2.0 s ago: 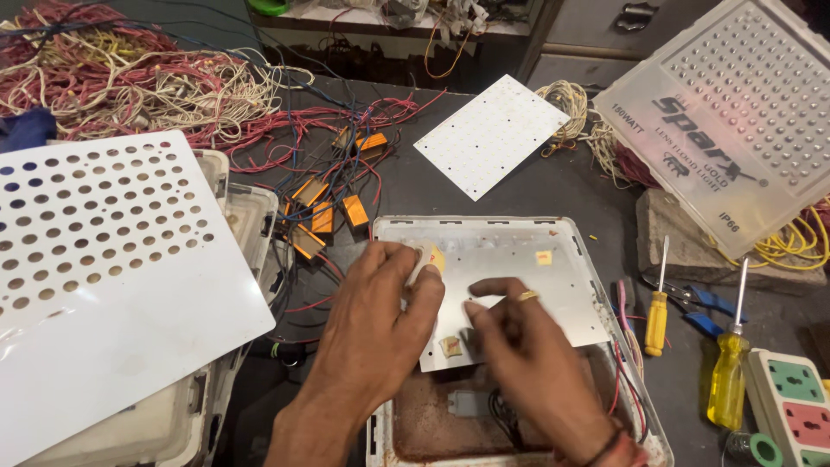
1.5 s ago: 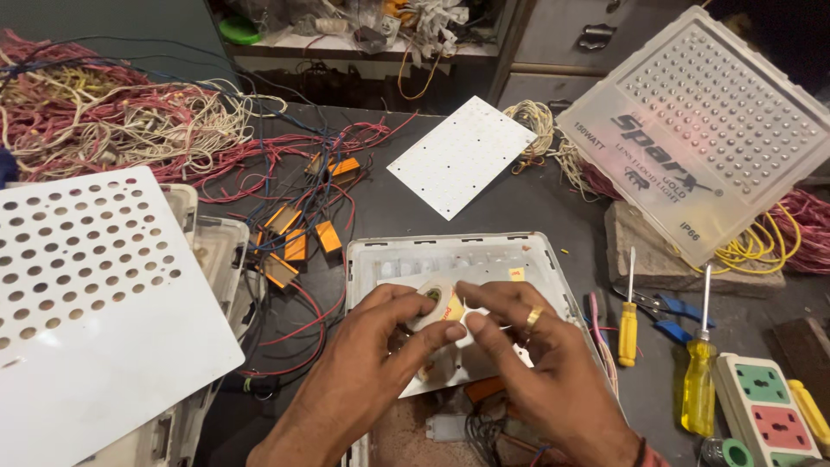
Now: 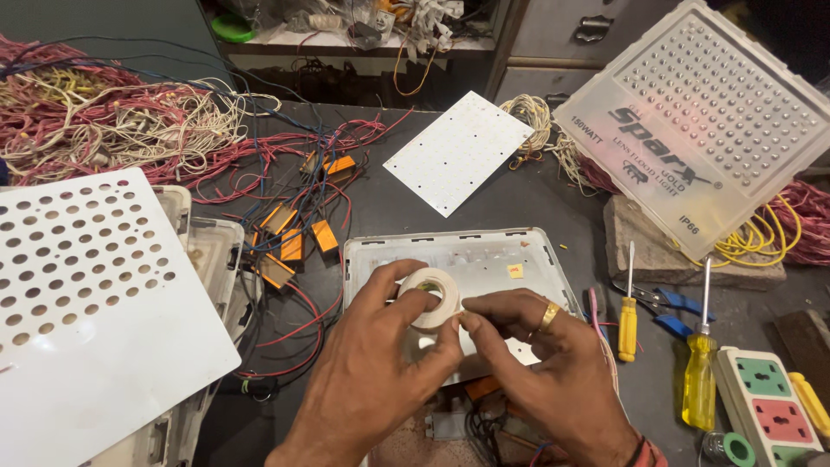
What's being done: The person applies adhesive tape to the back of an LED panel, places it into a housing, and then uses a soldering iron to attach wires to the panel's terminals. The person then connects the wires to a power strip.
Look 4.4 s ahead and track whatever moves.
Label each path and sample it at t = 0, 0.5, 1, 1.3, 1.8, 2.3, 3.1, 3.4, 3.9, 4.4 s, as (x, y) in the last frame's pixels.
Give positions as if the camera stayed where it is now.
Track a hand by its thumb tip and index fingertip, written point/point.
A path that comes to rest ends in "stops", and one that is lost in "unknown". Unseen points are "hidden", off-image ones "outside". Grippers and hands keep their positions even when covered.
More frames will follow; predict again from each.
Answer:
roll of double-sided tape: (429, 298) (432, 295) (441, 292) (453, 291) (438, 290) (436, 286) (455, 300) (456, 303) (423, 291) (408, 290)
small yellow tape piece: hidden hidden hidden hidden hidden (471, 306) hidden hidden (556, 297) (533, 321)
left hand: (450, 331)/(431, 301) (457, 334)/(438, 298) (460, 335)/(447, 298) (466, 338)/(457, 297) (459, 332)/(442, 298) (457, 327)/(442, 286) (469, 344)/(460, 302) (463, 346)/(457, 306) (449, 325)/(430, 299) (436, 315)/(413, 293)
right hand: (475, 333)/(470, 312) (473, 334)/(478, 312) (476, 337)/(481, 317) (481, 321)/(477, 319) (485, 321)/(476, 317) (478, 325)/(474, 304) (484, 320)/(481, 321) (488, 332)/(490, 329) (572, 307)/(565, 302) (536, 323)/(543, 326)

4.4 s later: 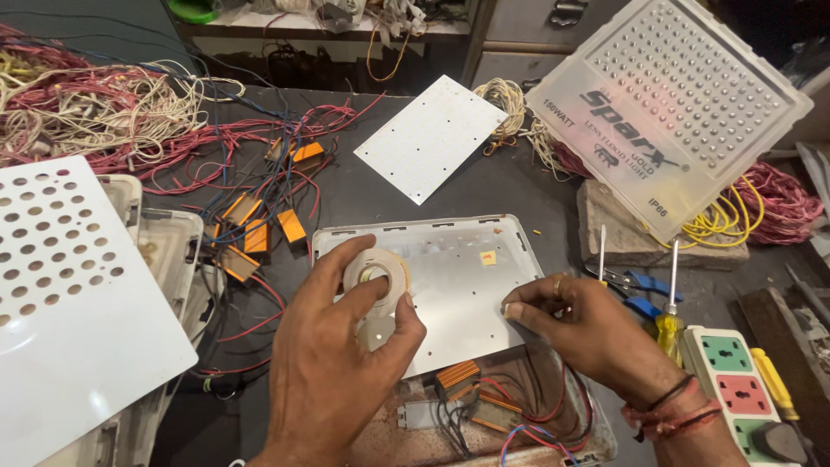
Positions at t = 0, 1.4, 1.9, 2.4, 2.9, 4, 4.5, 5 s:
roll of double-sided tape: (376, 282) (363, 277) (347, 267) (304, 255) (303, 256) (278, 242) (267, 243) (267, 243)
white LED panel with metal back: (451, 309) (451, 309) (451, 309) (438, 308) (435, 306) (492, 190) (454, 241) (449, 274)
left hand: (405, 306)/(382, 284) (393, 301)/(369, 279) (377, 291)/(352, 272) (339, 274)/(311, 256) (336, 277)/(308, 258) (317, 262)/(286, 243) (307, 256)/(277, 244) (306, 255)/(277, 242)
right hand: (510, 311)/(516, 314) (502, 314)/(517, 296) (501, 302)/(510, 290) (507, 304)/(515, 301) (510, 303)/(516, 299) (591, 226)/(612, 196) (535, 279)/(553, 270) (515, 306)/(539, 283)

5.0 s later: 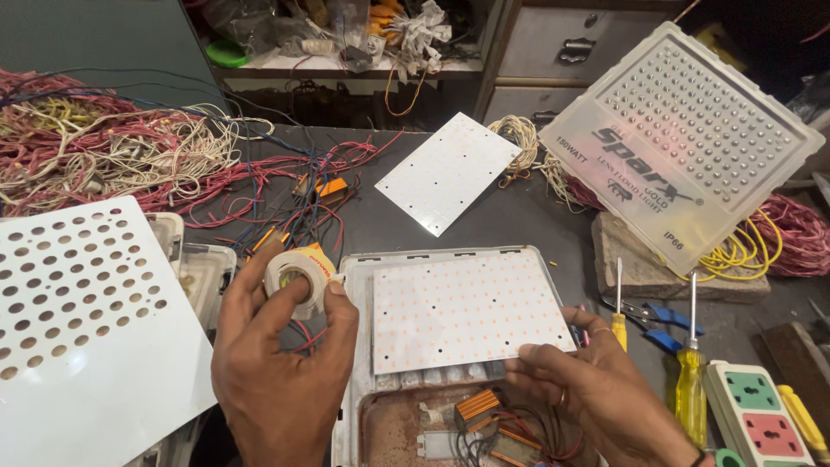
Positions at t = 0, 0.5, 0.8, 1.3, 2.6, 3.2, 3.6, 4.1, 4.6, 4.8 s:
roll of double-sided tape: (297, 282) (298, 282) (295, 281) (293, 273) (91, 365) stops
thin black wire: hidden hidden hidden hidden (548, 422) (550, 387) (553, 391) hidden hidden hidden
left hand: (334, 293)/(306, 280) (334, 294)/(308, 280) (333, 291)/(304, 280) (328, 280)/(292, 270) (489, 412)/(484, 399) (475, 418)/(499, 391) (520, 421)/(510, 394) (452, 359)/(417, 308) (441, 374)/(404, 307) (443, 372)/(407, 304)
right hand: (535, 342)/(559, 317) (540, 339)/(564, 304) (492, 361)/(497, 310) (505, 344)/(514, 307) (554, 408)/(576, 422) (579, 342)/(572, 351) (558, 367)/(561, 368) (563, 324)/(556, 305) (547, 336)/(557, 306) (548, 342)/(558, 309)

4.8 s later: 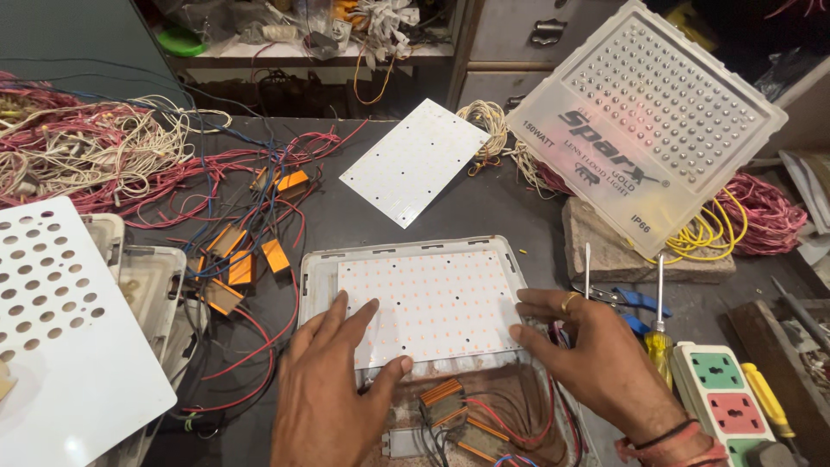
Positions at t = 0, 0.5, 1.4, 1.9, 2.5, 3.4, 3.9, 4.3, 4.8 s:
red-handled soldering iron: (820, 342) (820, 342) (820, 342) (820, 342) (820, 342) (820, 342) (820, 342) outside outside
thin black wire: hidden (513, 402) (507, 368) (505, 354) (502, 347) (507, 371) (508, 373) (504, 360) (499, 360)
left hand: (406, 365)/(369, 296) (548, 427)/(507, 395) (506, 386)/(502, 371) (503, 381)/(499, 371) (506, 374)/(493, 360) (508, 396)/(503, 376) (511, 392)/(504, 376) (499, 386)/(491, 378) (499, 386)/(492, 378)
right hand: (513, 330)/(524, 296) (526, 327)/(523, 317) (515, 344)/(514, 348) (550, 292)/(551, 317) outside (573, 404)/(580, 387) (638, 380)/(638, 372) outside outside

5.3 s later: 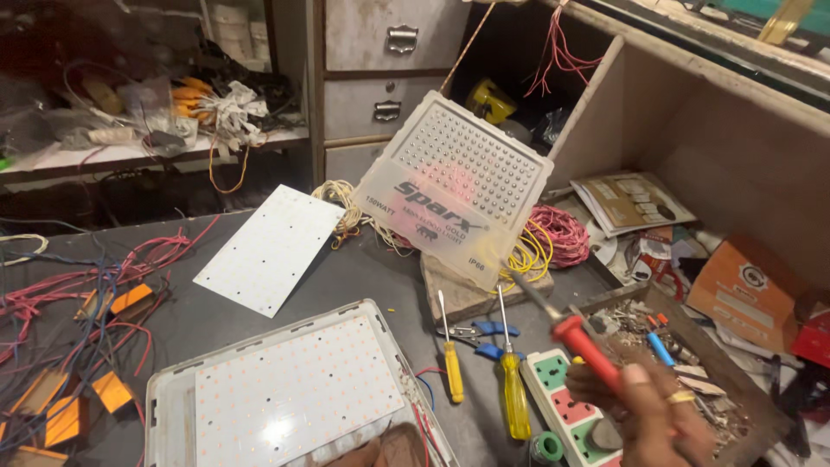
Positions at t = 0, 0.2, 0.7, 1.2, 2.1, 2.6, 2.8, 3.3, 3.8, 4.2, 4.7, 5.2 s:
red-handled soldering iron: (577, 340) (534, 350) (520, 345) (516, 349) (508, 335) (505, 346) (495, 348) (602, 330) (547, 353) (531, 370) (511, 390) (505, 393)
thin black wire: (387, 420) (388, 421) (389, 422) (384, 424) (387, 426) (389, 428) (376, 424) (371, 418) (368, 414) (367, 423) (371, 415) (373, 414)
left hand: (393, 444)/(387, 435) (393, 442)/(389, 433) (395, 445)/(391, 433) (395, 445)/(392, 431) (394, 449)/(387, 432) (388, 455)/(382, 446) (379, 452)/(373, 438) (380, 443)/(369, 421) (376, 439)/(365, 415) (375, 451)/(362, 454) (375, 439)/(369, 429) (375, 436)/(369, 429)
right hand: (625, 367)/(623, 338) (556, 374)/(561, 358) (525, 363)/(531, 344) (521, 360)/(525, 344) (512, 359)/(514, 342) (500, 356)/(499, 344) (494, 353)/(494, 338) (618, 323)/(600, 337) (559, 336)/(546, 365) (549, 365)/(533, 365) (521, 381)/(519, 378) (512, 388)/(511, 381)

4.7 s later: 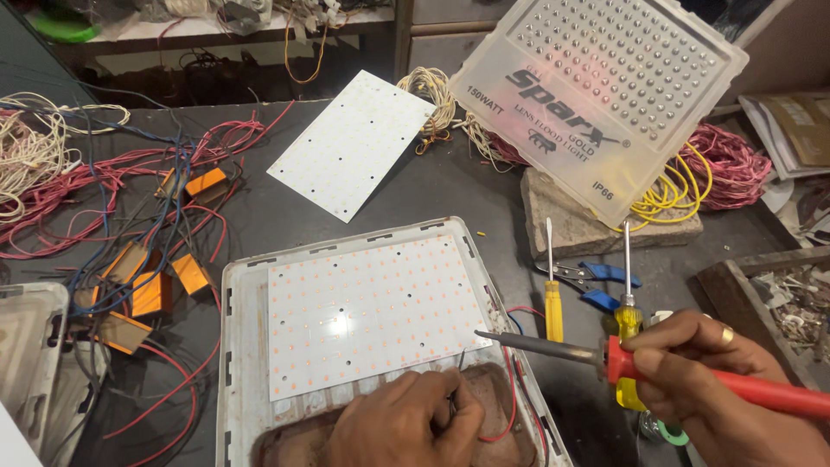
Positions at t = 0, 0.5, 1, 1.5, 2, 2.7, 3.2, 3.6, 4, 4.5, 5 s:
red-handled soldering iron: (629, 363) (622, 366) (612, 369) (609, 369) (604, 371) (638, 357) (613, 368) (609, 369) (603, 370) stops
right hand: (650, 357)/(646, 352) (637, 364)/(634, 354) (627, 366)/(629, 357) (623, 365)/(626, 358) (620, 368)/(624, 359) (660, 354)/(654, 350) (630, 363)/(631, 357) (624, 361)/(626, 357) (618, 366)/(618, 359) stops

